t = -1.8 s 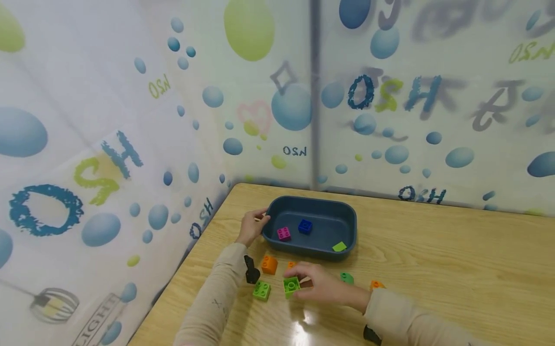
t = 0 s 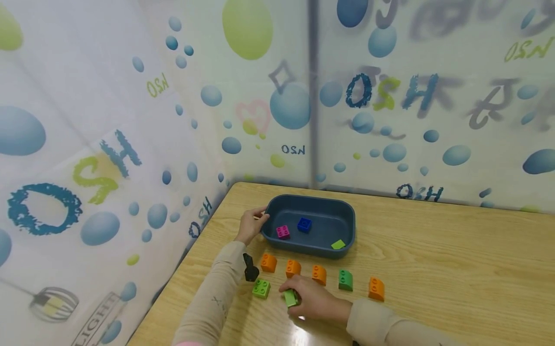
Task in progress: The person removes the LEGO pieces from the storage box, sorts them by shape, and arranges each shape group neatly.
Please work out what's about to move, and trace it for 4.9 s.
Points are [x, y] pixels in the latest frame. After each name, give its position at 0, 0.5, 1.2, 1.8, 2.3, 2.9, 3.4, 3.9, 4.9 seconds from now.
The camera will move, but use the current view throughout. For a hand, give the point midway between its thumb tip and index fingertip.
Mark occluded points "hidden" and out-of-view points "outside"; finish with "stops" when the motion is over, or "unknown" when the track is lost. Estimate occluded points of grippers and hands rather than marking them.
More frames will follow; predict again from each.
right hand: [280, 303] [283, 302] [275, 302] [280, 302] [279, 300] [280, 299] [280, 299] [290, 276] [298, 222]

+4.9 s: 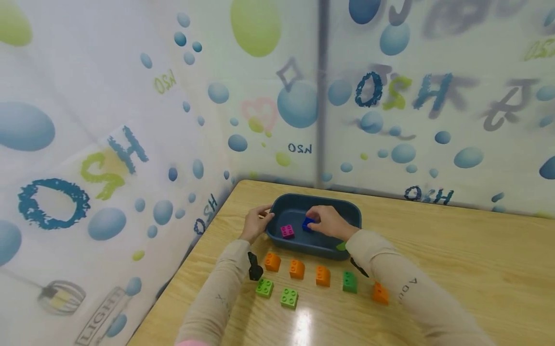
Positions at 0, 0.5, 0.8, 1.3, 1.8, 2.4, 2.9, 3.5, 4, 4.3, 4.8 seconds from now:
blue square brick: [309, 224] [309, 225] [310, 225] [309, 227] [310, 226] [317, 229] [320, 242] [324, 288] [327, 300] [322, 304] [321, 307]
right hand: [303, 222] [305, 223] [305, 223] [305, 227] [307, 226] [312, 230] [314, 243] [316, 285] [316, 301] [309, 305] [305, 311]

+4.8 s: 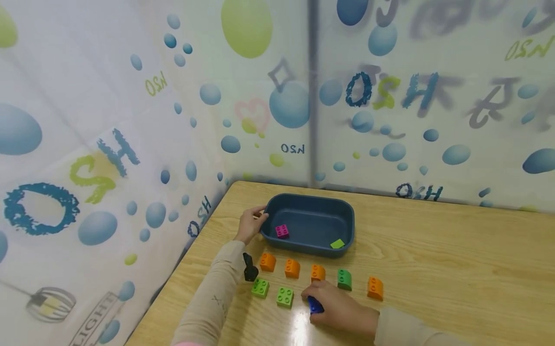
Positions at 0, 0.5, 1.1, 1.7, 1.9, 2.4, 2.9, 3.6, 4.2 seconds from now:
right hand: [300, 310] [309, 306] [308, 306] [307, 308] [306, 307] [308, 295] [298, 253] [288, 217] [280, 225]

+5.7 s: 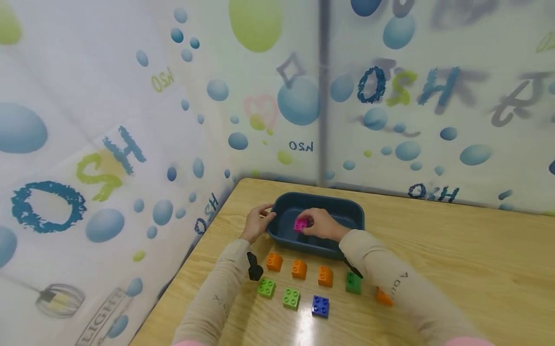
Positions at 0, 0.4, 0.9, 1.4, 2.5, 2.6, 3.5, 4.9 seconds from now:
magenta square brick: [301, 225] [312, 224] [337, 256] [352, 302] [353, 313] stops
right hand: [294, 227] [307, 227] [331, 259] [344, 303] [345, 316] [346, 316] [340, 253] [327, 243]

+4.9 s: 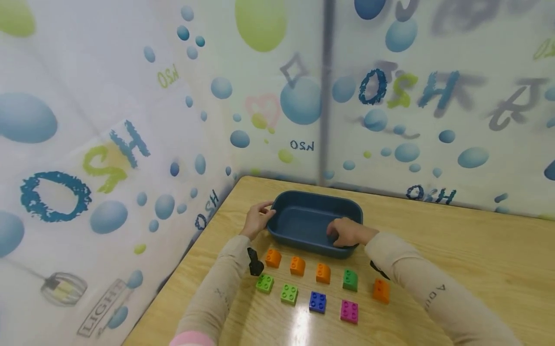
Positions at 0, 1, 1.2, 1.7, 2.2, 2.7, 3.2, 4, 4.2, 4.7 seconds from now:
lime green square brick: hidden [321, 231] [320, 231] [321, 229] [321, 228] [325, 227] [344, 239] [380, 290] [387, 307] [386, 328]
right hand: [326, 241] [311, 231] [309, 233] [311, 230] [313, 229] [315, 225] [333, 236] [369, 284] [376, 301] [377, 321]

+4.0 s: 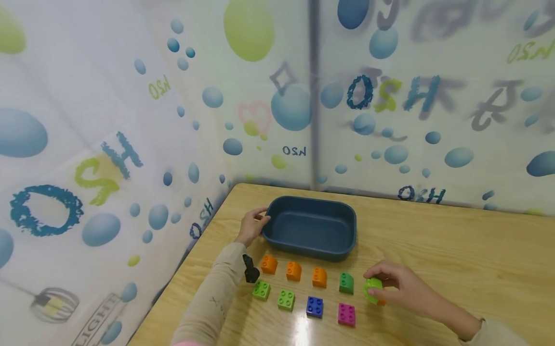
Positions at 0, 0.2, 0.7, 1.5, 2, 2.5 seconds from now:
lime green square brick: [374, 290] [381, 307] [382, 328] [384, 324] [379, 321] [378, 322]
right hand: [363, 285] [370, 302] [372, 321] [373, 325] [368, 325] [376, 324]

